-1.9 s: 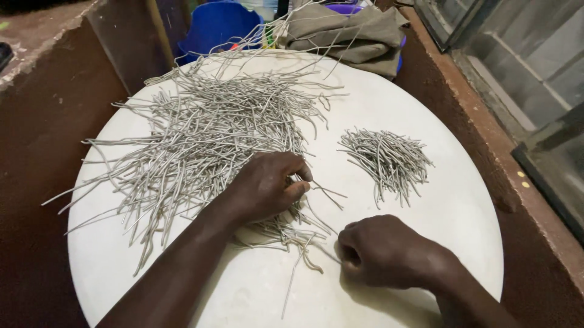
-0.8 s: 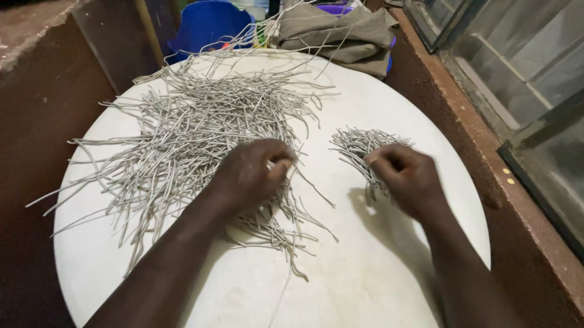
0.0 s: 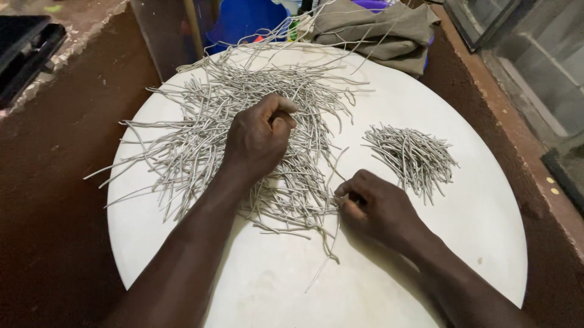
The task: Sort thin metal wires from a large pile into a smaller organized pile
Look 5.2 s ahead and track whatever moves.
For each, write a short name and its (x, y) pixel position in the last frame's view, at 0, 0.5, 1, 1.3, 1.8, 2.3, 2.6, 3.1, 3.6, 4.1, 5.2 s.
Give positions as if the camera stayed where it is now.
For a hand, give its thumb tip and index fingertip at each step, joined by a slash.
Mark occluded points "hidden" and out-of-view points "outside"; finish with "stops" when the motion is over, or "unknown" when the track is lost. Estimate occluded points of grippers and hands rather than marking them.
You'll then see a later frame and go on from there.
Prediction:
short thin grey wire: (290, 233) (290, 233) (290, 233) (290, 233) (313, 277) (412, 167) (431, 163) hidden hidden hidden hidden
short curved grey wire: hidden hidden (309, 253) (313, 250) (300, 259) (300, 259) (300, 259) (300, 260) (373, 176) (416, 140) hidden
long wavy grey wire: (325, 239) (325, 239) (325, 239) (325, 239) (325, 239) (325, 239) (325, 239) (325, 239) (325, 239) (325, 239) (309, 221)
left hand: (277, 123)/(296, 111) (287, 120)/(296, 113) (290, 122)/(300, 114) (289, 125)/(300, 116) (289, 126)/(302, 118) (289, 128)/(298, 120) (284, 130)/(301, 123) (286, 127)/(301, 121) (286, 130)/(303, 122) (293, 135)/(309, 129) (285, 132)/(301, 129)
right hand: (341, 213)/(338, 201) (301, 235)/(312, 243) (326, 255)/(331, 256) (341, 239)/(345, 241) (322, 270)/(339, 274) (422, 163)/(422, 171) (433, 159)/(437, 160) (321, 250)/(320, 248) (379, 186)/(374, 194) (424, 152)/(421, 155) (314, 230)/(327, 222)

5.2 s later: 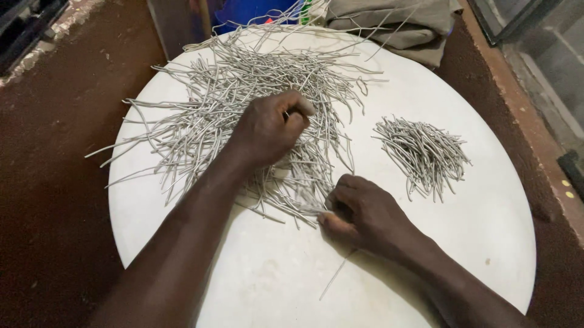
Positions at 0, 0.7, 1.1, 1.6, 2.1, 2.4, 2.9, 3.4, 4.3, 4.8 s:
long wavy grey wire: (315, 213) (359, 226) (359, 226) (356, 225) (353, 225) (371, 202) (376, 203) (384, 178) (392, 168) (393, 162)
left hand: (295, 119)/(311, 117) (299, 122)/(312, 122) (297, 121)/(311, 119) (299, 123)/(314, 122) (300, 124)/(315, 125) (301, 127)/(316, 126) (305, 133)/(318, 131) (318, 141)/(327, 141) (315, 216)/(320, 214) (330, 210)/(335, 207)
right hand: (320, 222)/(332, 215) (363, 192)/(364, 206) (359, 208)/(364, 205) (357, 253)/(367, 245) (349, 210)/(353, 219) (380, 178)/(379, 185) (381, 183)/(384, 185) (401, 172)/(399, 173) (409, 154)/(409, 157) (411, 151)/(410, 155)

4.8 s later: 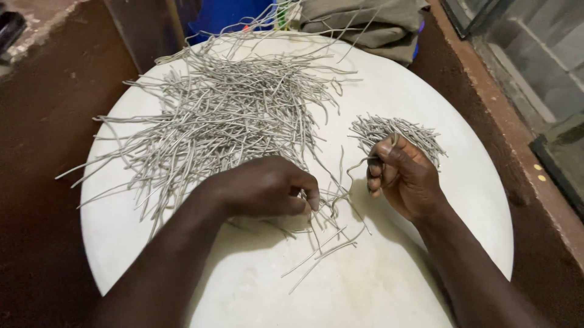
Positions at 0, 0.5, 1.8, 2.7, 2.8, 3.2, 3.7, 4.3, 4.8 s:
long wavy grey wire: (367, 159) (365, 160) (344, 128) (322, 136) (318, 138) (311, 140) (308, 137) (315, 137) (322, 148)
left hand: (305, 212)/(311, 209) (296, 148)/(298, 150) (322, 148)/(326, 139) (306, 148)/(303, 141) (309, 141)/(303, 140) (303, 149)/(295, 143) (299, 140)/(298, 140) (310, 138)/(300, 143) (303, 159)/(302, 153)
right hand: (383, 147)/(382, 151) (382, 149)/(381, 155) (358, 130)/(356, 122) (337, 145)/(328, 147) (328, 144)/(319, 142) (323, 151)/(309, 142) (307, 151)/(295, 140) (314, 146)/(301, 136) (339, 162)/(324, 153)

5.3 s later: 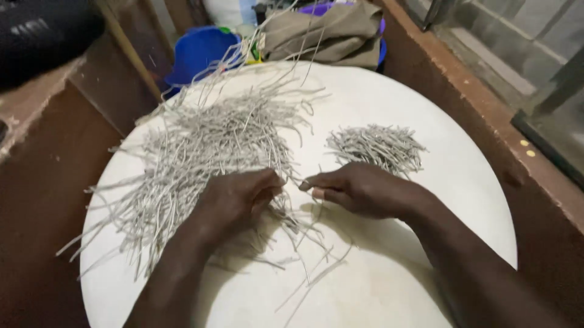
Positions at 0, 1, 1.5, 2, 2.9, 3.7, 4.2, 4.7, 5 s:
long wavy grey wire: (294, 179) (300, 170) (390, 121) hidden hidden hidden hidden hidden hidden
long bent grey wire: hidden hidden (326, 217) (326, 217) (309, 200) (320, 192) (333, 184) (316, 188) (300, 180)
left hand: (277, 192)/(273, 190) (284, 184)/(295, 163) (275, 182)/(285, 165) (256, 174)/(263, 162) (248, 165)/(257, 155) (281, 194)/(286, 185) (291, 184)/(288, 171) (287, 189)/(286, 188) (282, 172)/(285, 169)
right hand: (314, 189)/(302, 186) (296, 179)/(292, 174) (389, 130)/(389, 135) (378, 129)/(381, 131) (303, 198)/(313, 197) (330, 196)/(321, 191) (345, 183)/(334, 190) (323, 183)/(316, 196) (317, 180)/(302, 183)

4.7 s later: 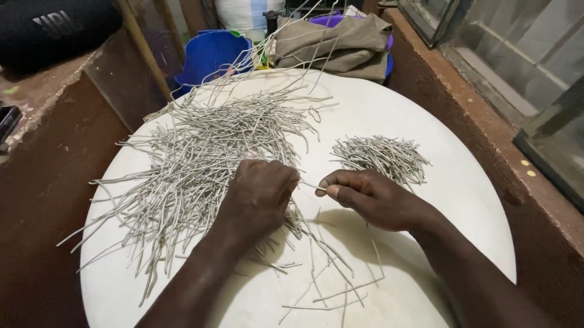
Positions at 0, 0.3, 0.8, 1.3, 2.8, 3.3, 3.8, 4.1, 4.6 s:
long bent grey wire: (324, 190) (310, 181) (303, 204) (295, 190) (299, 178) (300, 183) (308, 203) (312, 190) (304, 177)
left hand: (294, 189)/(293, 189) (291, 172)/(294, 169) (279, 208)/(287, 197) (282, 190)/(281, 190) (286, 168)/(293, 166) (289, 187)/(283, 188) (293, 195)/(288, 219) (294, 192)/(304, 210) (292, 184)/(303, 197)
right hand: (330, 186)/(322, 198) (324, 183)/(309, 185) (319, 205)/(312, 209) (303, 197)/(296, 203) (306, 189)/(294, 197) (316, 200)/(304, 192) (317, 199)/(314, 205) (326, 185)/(320, 188) (307, 189)/(303, 207)

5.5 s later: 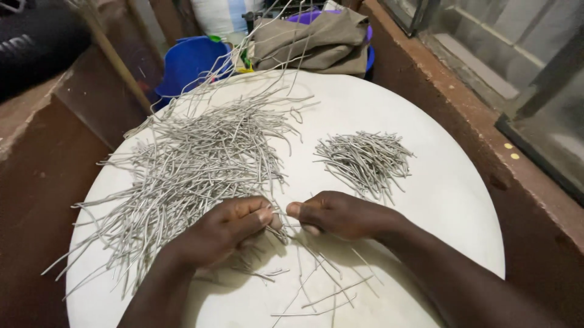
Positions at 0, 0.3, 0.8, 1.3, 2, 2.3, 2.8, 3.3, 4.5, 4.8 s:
long bent grey wire: (283, 212) (288, 201) (272, 200) (293, 202) (293, 215) (289, 208) (295, 219) (284, 203) (281, 189) (278, 194)
left hand: (272, 214)/(275, 232) (258, 209)/(272, 221) (247, 196)/(262, 208) (269, 205)/(272, 225) (273, 215)/(274, 236) (267, 206)/(278, 224) (273, 216)/(274, 237) (260, 205)/(262, 221) (270, 180)/(286, 174) (269, 179)/(291, 176)
right hand: (290, 207)/(316, 235) (304, 186)/(308, 214) (281, 193)/(289, 230) (305, 184)/(331, 211) (310, 208)/(338, 221) (285, 206)/(301, 227) (308, 212)/(335, 224) (298, 199)/(322, 213) (286, 200)/(282, 202) (282, 209)/(292, 229)

